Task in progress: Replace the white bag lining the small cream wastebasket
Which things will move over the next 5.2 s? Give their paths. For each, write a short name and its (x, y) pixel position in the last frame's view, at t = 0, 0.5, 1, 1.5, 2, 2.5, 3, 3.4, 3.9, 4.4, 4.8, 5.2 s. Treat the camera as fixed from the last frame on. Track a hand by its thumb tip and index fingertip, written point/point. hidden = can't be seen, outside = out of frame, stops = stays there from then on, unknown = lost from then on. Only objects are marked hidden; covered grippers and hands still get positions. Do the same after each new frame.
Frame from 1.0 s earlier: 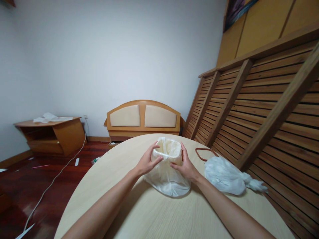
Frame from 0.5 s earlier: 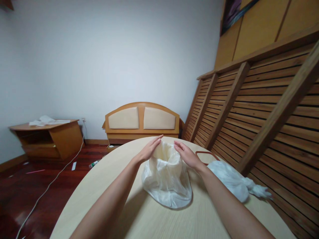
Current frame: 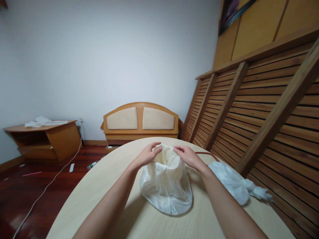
small cream wastebasket: (167, 172) (164, 166) (162, 177) (166, 182) (166, 182) (165, 180) (169, 190) stops
white plastic liner bag: (166, 183) (164, 176) (163, 190) (167, 195) (166, 195) (165, 194) (168, 206) stops
brown square rim ring: (207, 158) (207, 158) (207, 158) (207, 158) (205, 159) (204, 160) (188, 142) (163, 146) (164, 152) (162, 154) (166, 160) (167, 163)
left hand: (163, 147)/(163, 143) (165, 168)/(164, 165) (165, 179)/(160, 175) (164, 179)/(166, 173) (167, 176)/(165, 173) (169, 178)/(166, 175) (164, 151)/(162, 155) (148, 137)/(150, 139) (148, 148)/(149, 145) (149, 151)/(150, 151) (153, 153)/(153, 156) (154, 154)/(154, 157)
right hand: (173, 149)/(170, 150) (169, 153)/(168, 147) (172, 178)/(171, 178) (175, 180)/(171, 174) (192, 151)/(191, 154) (198, 167)/(198, 166) (189, 151)/(185, 148) (180, 160)/(171, 160) (180, 156)/(175, 154) (178, 161)/(174, 154) (180, 156)/(177, 159) (176, 154)/(172, 152)

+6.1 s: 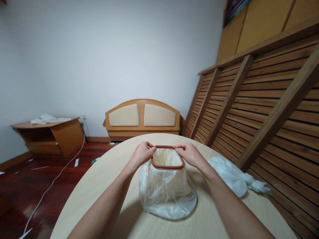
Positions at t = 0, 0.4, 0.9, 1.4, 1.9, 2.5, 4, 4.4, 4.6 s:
brown square rim ring: (167, 157) (168, 158) (169, 157) (168, 158) (167, 158) (167, 158) (167, 156) (164, 146) (163, 141)
left hand: (154, 149)/(154, 150) (154, 150)/(154, 151) (155, 149)/(154, 150) (154, 150)/(156, 147) (164, 154)/(167, 146) (164, 159)/(167, 147) (157, 148)/(159, 146) (152, 138)/(155, 137) (148, 134)/(149, 132)
right hand: (176, 149)/(172, 150) (176, 149)/(171, 151) (174, 147)/(172, 151) (172, 145)/(171, 146) (169, 167)/(166, 145) (169, 169)/(166, 145) (170, 169)/(168, 172) (174, 158)/(171, 158) (176, 144)/(177, 135)

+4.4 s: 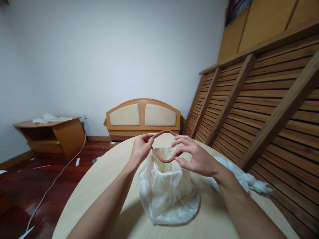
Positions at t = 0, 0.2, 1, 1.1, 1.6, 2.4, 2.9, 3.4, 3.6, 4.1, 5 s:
brown square rim ring: (166, 146) (164, 142) (180, 158) (179, 163) (171, 151) (169, 157) stops
left hand: (154, 138)/(156, 137) (149, 134)/(151, 132) (163, 138)/(163, 136) (168, 143)/(167, 141) (155, 145)/(158, 142) (154, 151)/(156, 154) (154, 152)/(155, 155) (154, 153)/(155, 156) (154, 153)/(155, 155) (153, 152)/(156, 155) (156, 148)/(155, 152)
right hand: (176, 158)/(173, 158) (178, 144)/(178, 135) (184, 138)/(184, 146) (181, 141)/(182, 150) (179, 140)/(176, 136) (174, 148)/(168, 146) (173, 147)/(171, 144) (175, 148)/(170, 145) (174, 148)/(170, 145) (175, 143)/(166, 145) (176, 171)/(169, 145)

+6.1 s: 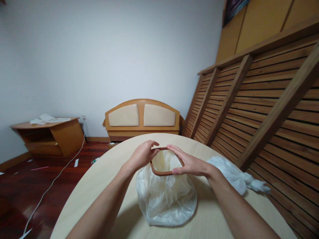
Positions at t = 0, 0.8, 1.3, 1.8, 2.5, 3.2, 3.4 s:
small cream wastebasket: (167, 175) (168, 176) (168, 169) (183, 152) (201, 147) stops
white plastic liner bag: (166, 191) (167, 192) (169, 181) (182, 157) (196, 150) (199, 150) (199, 150)
brown square rim ring: (167, 161) (168, 161) (168, 151) (183, 138) (205, 136) stops
left hand: (158, 149)/(159, 145) (168, 179)/(167, 146) (167, 154)/(159, 137) (170, 173)/(164, 160) (171, 176)/(168, 167) (163, 181)/(165, 169) (163, 181)/(164, 169)
right hand: (170, 174)/(165, 146) (170, 177)/(165, 146) (170, 162)/(164, 161) (189, 146)/(183, 143) (208, 142)/(203, 139) (167, 173)/(168, 162) (165, 180)/(166, 166)

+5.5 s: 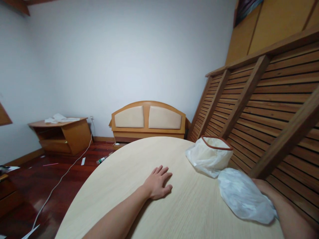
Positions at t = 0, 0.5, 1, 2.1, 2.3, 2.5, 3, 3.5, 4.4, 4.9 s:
small cream wastebasket: (214, 155) (214, 155) (214, 155) (206, 160) (198, 170) (183, 192) (188, 207) (183, 214) (167, 231) (167, 231)
white plastic liner bag: (208, 158) (208, 158) (208, 158) (201, 164) (195, 173) (183, 196) (186, 217) (187, 216) (163, 181) (162, 174)
brown square rim ring: (217, 143) (217, 143) (217, 143) (209, 145) (197, 149) (180, 160) (187, 182) (192, 170) outside outside
knotted white plastic bag: (245, 197) hidden hidden (252, 218) stops
left hand: (171, 188)/(172, 174) (170, 189)/(172, 175) (175, 190)/(174, 173) (174, 190)/(171, 170) (176, 179)/(166, 158) (175, 180)/(159, 150) (183, 208)/(177, 164) (179, 206)/(170, 167) (142, 169)/(141, 164) (140, 159)/(138, 161)

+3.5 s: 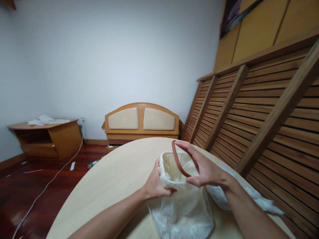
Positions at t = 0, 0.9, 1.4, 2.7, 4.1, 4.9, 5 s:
small cream wastebasket: (177, 183) (166, 182) stops
white plastic liner bag: (180, 200) (158, 175) (158, 168) (141, 166) (140, 162) (121, 191) (121, 191)
brown square rim ring: (185, 160) outside stops
knotted white plastic bag: (233, 191) (233, 191) (233, 191) (233, 191) (233, 191) (192, 177) (192, 177)
left hand: (174, 190)/(166, 158) (139, 164)/(138, 160) (137, 154)/(135, 156) (117, 132)/(120, 138) (135, 146)/(139, 136) (146, 153)/(145, 139) (153, 155)/(151, 143)
right hand: (185, 181)/(177, 143) (179, 167)/(183, 174) (182, 149)/(181, 152) (172, 164)/(167, 163) (194, 165)/(189, 154) (192, 164)/(197, 161) (187, 165)/(191, 164)

